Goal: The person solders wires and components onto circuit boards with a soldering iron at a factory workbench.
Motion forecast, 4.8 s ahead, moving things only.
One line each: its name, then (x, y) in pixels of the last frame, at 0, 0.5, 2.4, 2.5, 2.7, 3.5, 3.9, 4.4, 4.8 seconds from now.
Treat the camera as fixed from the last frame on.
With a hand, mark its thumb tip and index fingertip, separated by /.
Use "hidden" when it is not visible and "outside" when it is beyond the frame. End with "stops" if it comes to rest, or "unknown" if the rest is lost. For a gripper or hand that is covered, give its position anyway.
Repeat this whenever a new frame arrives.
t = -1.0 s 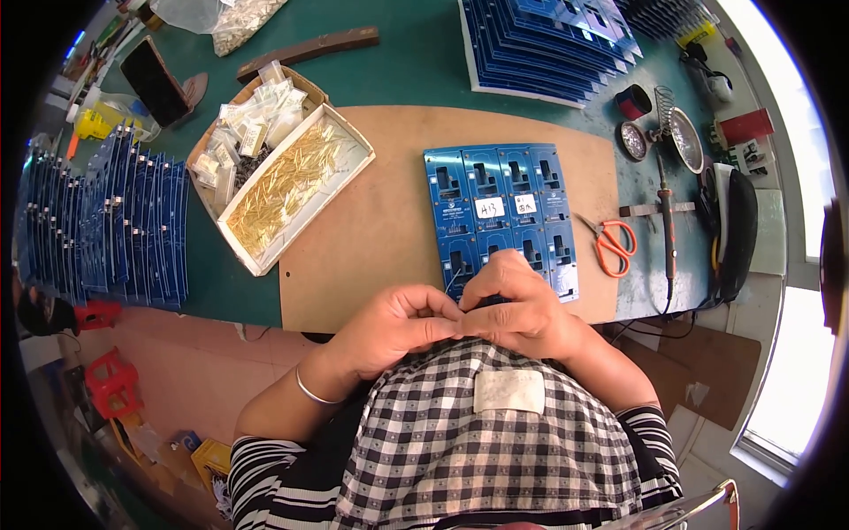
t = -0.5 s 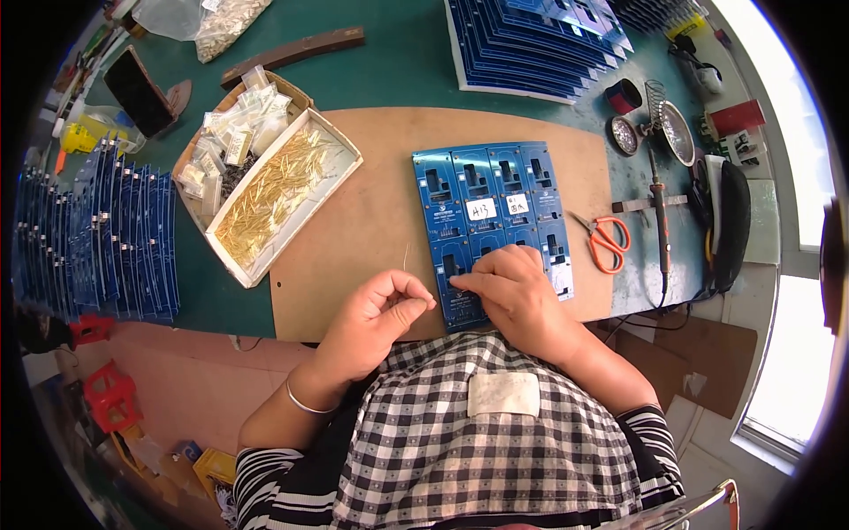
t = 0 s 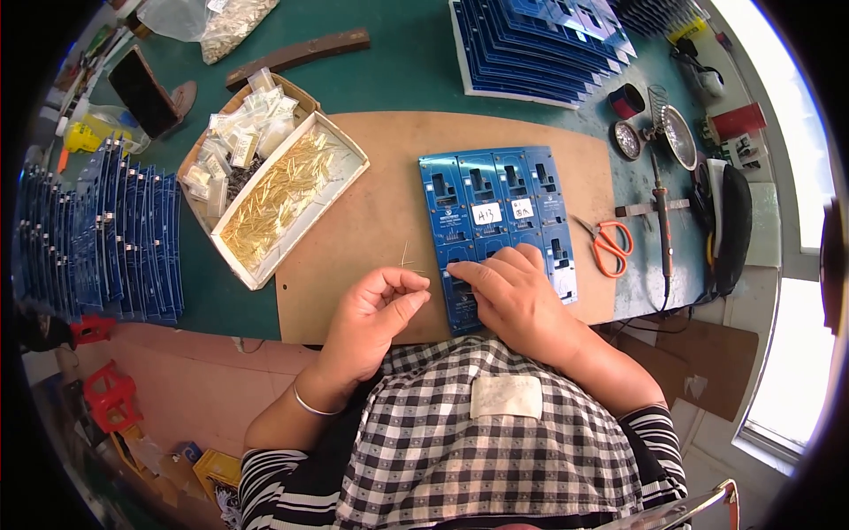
small gold pin: hidden hidden hidden hidden hidden (470, 276) (531, 242) (544, 241) (546, 232)
small clear plastic parts bag: hidden hidden hidden hidden hidden hidden hidden (251, 135) (217, 120)
left hand: (417, 297)/(422, 284) (402, 272)/(398, 258) (293, 184)/(289, 178) (295, 183)/(291, 178) (371, 203)/(365, 196) (463, 290)/(463, 286) (273, 166)/(267, 131) (251, 155)/(242, 128) (225, 132)/(219, 119)
right hand: (483, 292)/(457, 266) (481, 306)/(456, 287) (536, 242)/(530, 240) (537, 242)/(531, 240) (527, 226)/(526, 224) (469, 287)/(472, 271) (533, 243)/(539, 241) (549, 241)/(554, 243) (555, 233)/(557, 233)

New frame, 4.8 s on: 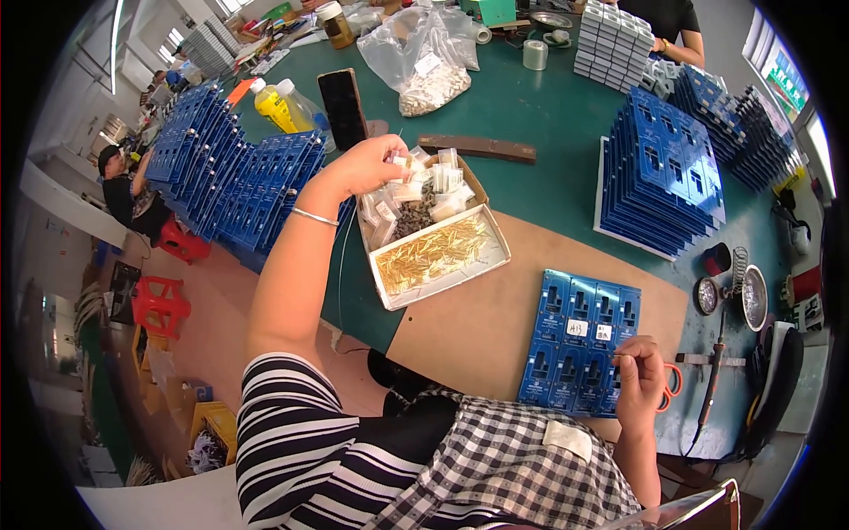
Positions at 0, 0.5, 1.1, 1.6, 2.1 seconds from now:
small clear plastic parts bag: (401, 166) (396, 198) (414, 203) (381, 187) (388, 207)
left hand: (405, 179)/(402, 165) (389, 215)/(398, 181) (408, 216)/(409, 193) (381, 189)/(381, 180) (384, 217)/(384, 198)

